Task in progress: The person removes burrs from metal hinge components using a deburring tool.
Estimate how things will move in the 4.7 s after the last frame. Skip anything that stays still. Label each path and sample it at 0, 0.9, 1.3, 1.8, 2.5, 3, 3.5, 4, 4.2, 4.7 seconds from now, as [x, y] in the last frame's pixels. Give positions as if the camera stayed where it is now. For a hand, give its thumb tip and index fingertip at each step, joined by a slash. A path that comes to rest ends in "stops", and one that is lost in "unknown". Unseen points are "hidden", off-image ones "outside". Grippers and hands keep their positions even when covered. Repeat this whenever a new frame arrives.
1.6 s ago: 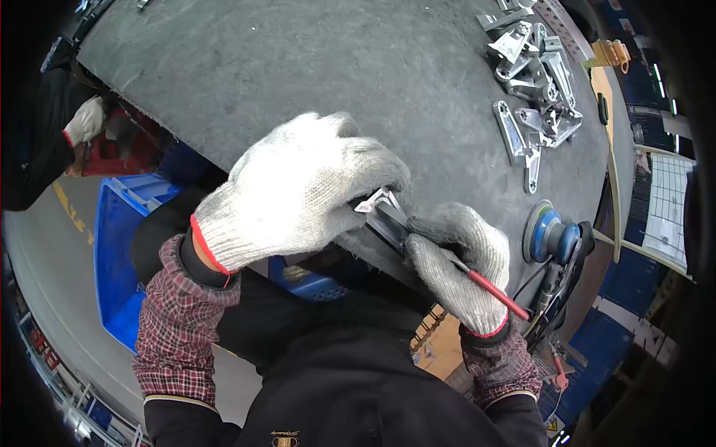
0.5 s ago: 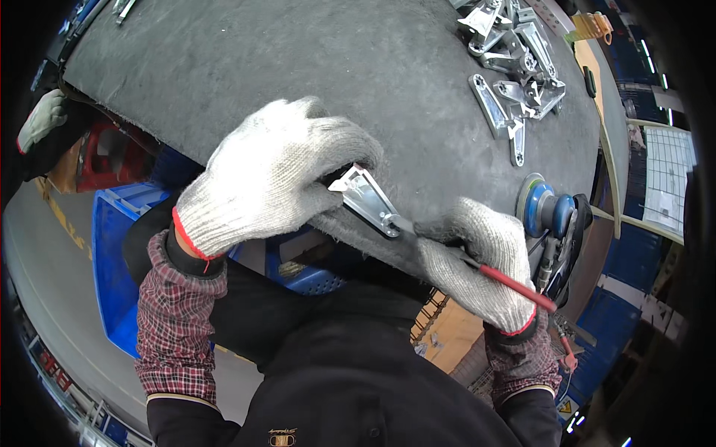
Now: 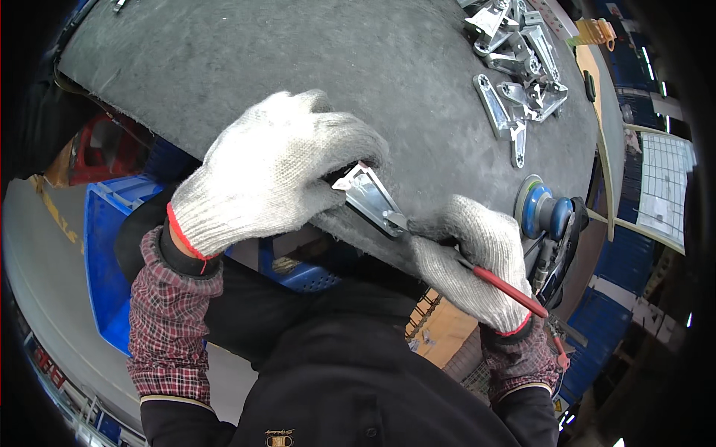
red-handled deburring file: [468, 265] [460, 246] [463, 244] [472, 235] [463, 278] [473, 280] [445, 238] [445, 239] [441, 247] [453, 246]
silver metal hinge arm: [371, 200] [380, 218] [382, 219] [384, 215] hidden hidden hidden hidden hidden hidden
silver metal hinge arm: [493, 105] [493, 105] [493, 105] [493, 105] [493, 105] [410, 147] [365, 198] stops
left hand: [331, 189]/[365, 156] [364, 273]/[378, 232] [368, 273]/[380, 239] [370, 270]/[380, 235] [356, 170]/[369, 122] [369, 182]/[384, 170] [328, 203]/[357, 149] [329, 203]/[364, 152] [332, 204]/[364, 155] [332, 197]/[360, 158]
right hand: [417, 250]/[412, 226] [406, 221]/[411, 200] [413, 229]/[417, 205] [421, 219]/[423, 193] [444, 257]/[451, 245] [446, 260]/[455, 252] [392, 225]/[389, 200] [387, 227]/[385, 200] [385, 227]/[381, 202] [399, 232]/[396, 209]

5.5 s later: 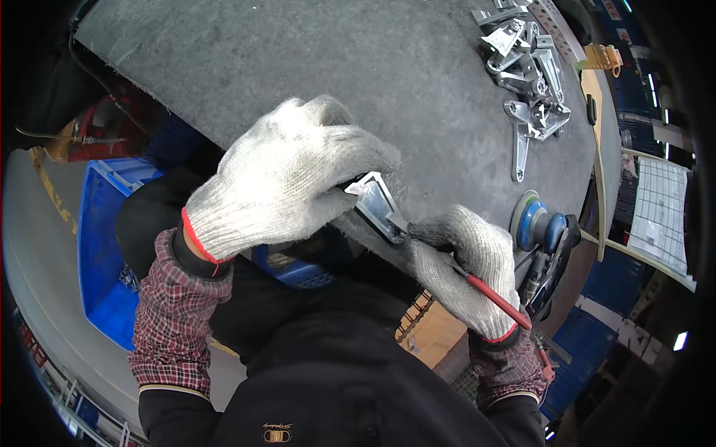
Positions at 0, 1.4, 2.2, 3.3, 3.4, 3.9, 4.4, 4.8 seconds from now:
red-handled deburring file: [459, 269] [478, 265] [435, 275] [452, 292] [473, 293] [478, 259] [475, 262] [480, 249]
silver metal hinge arm: [379, 207] [402, 212] [309, 183] hidden hidden hidden hidden hidden
silver metal hinge arm: [520, 154] [520, 154] [520, 154] [374, 187] [388, 179] [395, 196] stops
left hand: [351, 192]/[382, 160] [379, 222]/[395, 201] [308, 190]/[291, 155] [362, 193]/[410, 179] [349, 188]/[408, 143] [371, 206]/[396, 175] stops
right hand: [414, 250]/[417, 233] [435, 245]/[438, 222] [419, 257]/[420, 242] [431, 274]/[437, 259] [442, 268]/[449, 263] [435, 243]/[438, 221] [436, 243]/[436, 222] [432, 224]/[436, 207]

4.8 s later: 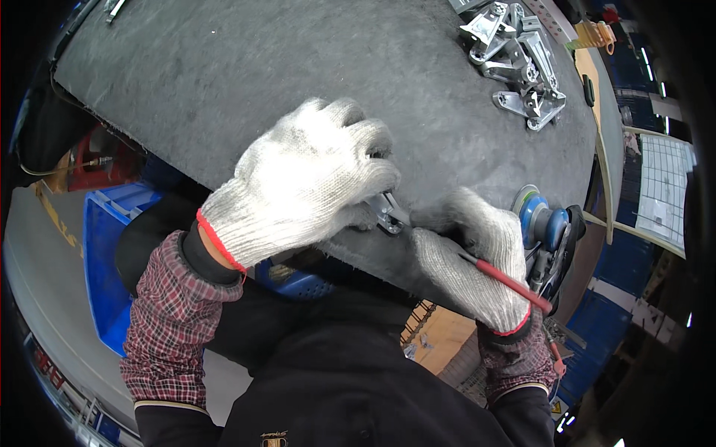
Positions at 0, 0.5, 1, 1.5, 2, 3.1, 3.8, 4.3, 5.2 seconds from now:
red-handled deburring file: [470, 259] [466, 263] [472, 251] [472, 257] [451, 244] [460, 292] [477, 290] [445, 277] [435, 250]
silver metal hinge arm: [538, 59] [538, 59] [538, 59] [538, 59] [538, 59] hidden [367, 210] [352, 216] [351, 215]
left hand: [359, 215]/[378, 183] [357, 212]/[379, 182] [357, 214]/[379, 183] [347, 213]/[380, 176] [336, 192]/[376, 153] [528, 97]/[551, 63] [358, 243]/[376, 206] [320, 207]/[359, 164] [319, 200]/[354, 165]
right hand: [417, 237]/[421, 219] [416, 250]/[413, 225] [420, 236]/[420, 217] [425, 235]/[423, 218] [399, 226]/[395, 202] [443, 270]/[454, 260] [449, 269]/[454, 261] [394, 260]/[394, 237] [378, 230]/[376, 206]

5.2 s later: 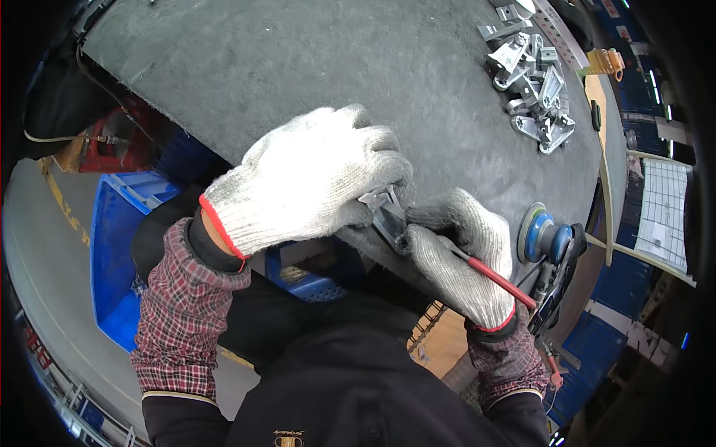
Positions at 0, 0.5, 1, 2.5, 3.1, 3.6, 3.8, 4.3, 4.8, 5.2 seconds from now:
red-handled deburring file: [460, 255] [460, 259] [470, 302] [476, 291] [463, 295] [457, 292] [456, 294] [481, 293] [484, 298] [473, 292]
silver metal hinge arm: [388, 219] [389, 220] [402, 237] [402, 236] [96, 263] hidden hidden hidden hidden hidden
silver metal hinge arm: [550, 88] [550, 88] [550, 88] [550, 88] [550, 88] [547, 76] [553, 82] [387, 190] [385, 187] [391, 191]
left hand: [353, 203]/[390, 174] [353, 208]/[392, 175] [384, 244]/[416, 210] [378, 246]/[403, 220] [93, 268]/[73, 269] [537, 99]/[532, 70] [543, 84]/[537, 69] [365, 223]/[390, 191] [351, 193]/[391, 139] [352, 186]/[391, 148]
right hand: [410, 234]/[410, 212] [407, 234]/[406, 215] [432, 281]/[433, 260] [433, 273]/[436, 253] [448, 276]/[453, 270] [435, 274]/[441, 260] [438, 275]/[442, 263] [461, 275]/[466, 268] [464, 278]/[468, 271] [446, 273]/[449, 266]

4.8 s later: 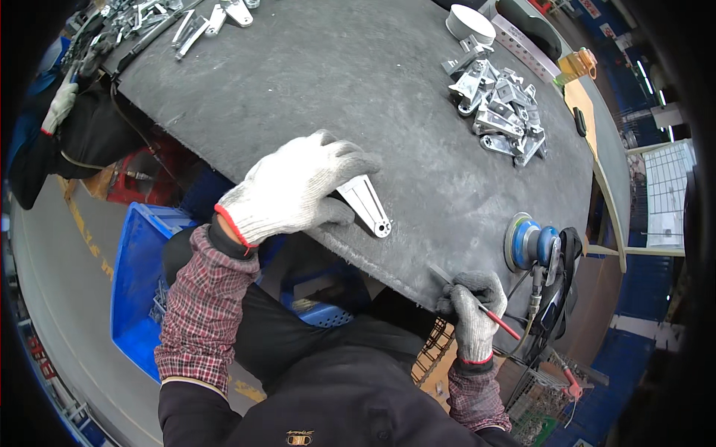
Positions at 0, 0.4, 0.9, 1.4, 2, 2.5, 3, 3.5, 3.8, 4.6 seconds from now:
red-handled deburring file: [475, 304] [461, 297] [446, 270] [446, 264] [448, 266] [476, 294] [439, 270] [446, 264] [444, 269] [438, 255]
silver metal hinge arm: [365, 205] [368, 207] [370, 205] [371, 205] [369, 207] [362, 210] [363, 216] stops
left hand: [340, 214]/[369, 167] [340, 208]/[368, 173] [343, 208]/[369, 180] [343, 201]/[370, 181] [338, 209]/[370, 180] [319, 238]/[323, 209] [336, 212]/[361, 181] [340, 216]/[361, 187] stops
right hand: [453, 287]/[457, 280] [433, 282]/[436, 276] [411, 253]/[413, 237] [410, 250]/[410, 231] [410, 249]/[410, 233] [436, 276]/[440, 263] [400, 256]/[399, 238] [402, 254]/[401, 237] [403, 254]/[403, 238] [395, 239]/[400, 231]

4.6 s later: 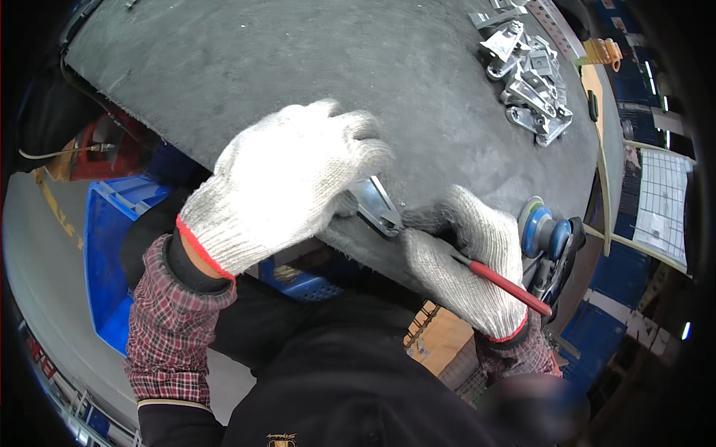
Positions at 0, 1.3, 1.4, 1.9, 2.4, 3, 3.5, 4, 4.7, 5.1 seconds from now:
red-handled deburring file: [462, 259] [457, 235] [450, 230] [506, 280] [465, 293] [466, 297] [459, 233] [451, 232] [461, 248] [462, 261]
silver metal hinge arm: [375, 205] [374, 201] [371, 199] [345, 166] hidden hidden hidden hidden hidden hidden
silver metal hinge arm: [530, 96] [530, 96] [530, 96] [530, 96] [530, 96] [426, 167] [370, 193] [369, 195] [368, 195] [380, 203]
left hand: [342, 194]/[370, 166] [349, 201]/[371, 158] [350, 202]/[373, 158] [312, 171]/[316, 122] [341, 115]/[354, 50] [373, 166]/[384, 149] [343, 181]/[381, 139] [343, 185]/[381, 147] [343, 192]/[379, 151] [355, 208]/[376, 178]
right hand: [411, 234]/[417, 223] [396, 212]/[396, 191] [391, 214]/[389, 192] [462, 248]/[462, 239] [450, 272]/[463, 261] [446, 275]/[455, 264] [409, 214]/[404, 199] [396, 206]/[391, 184] [410, 228]/[407, 205] [410, 240]/[409, 218]

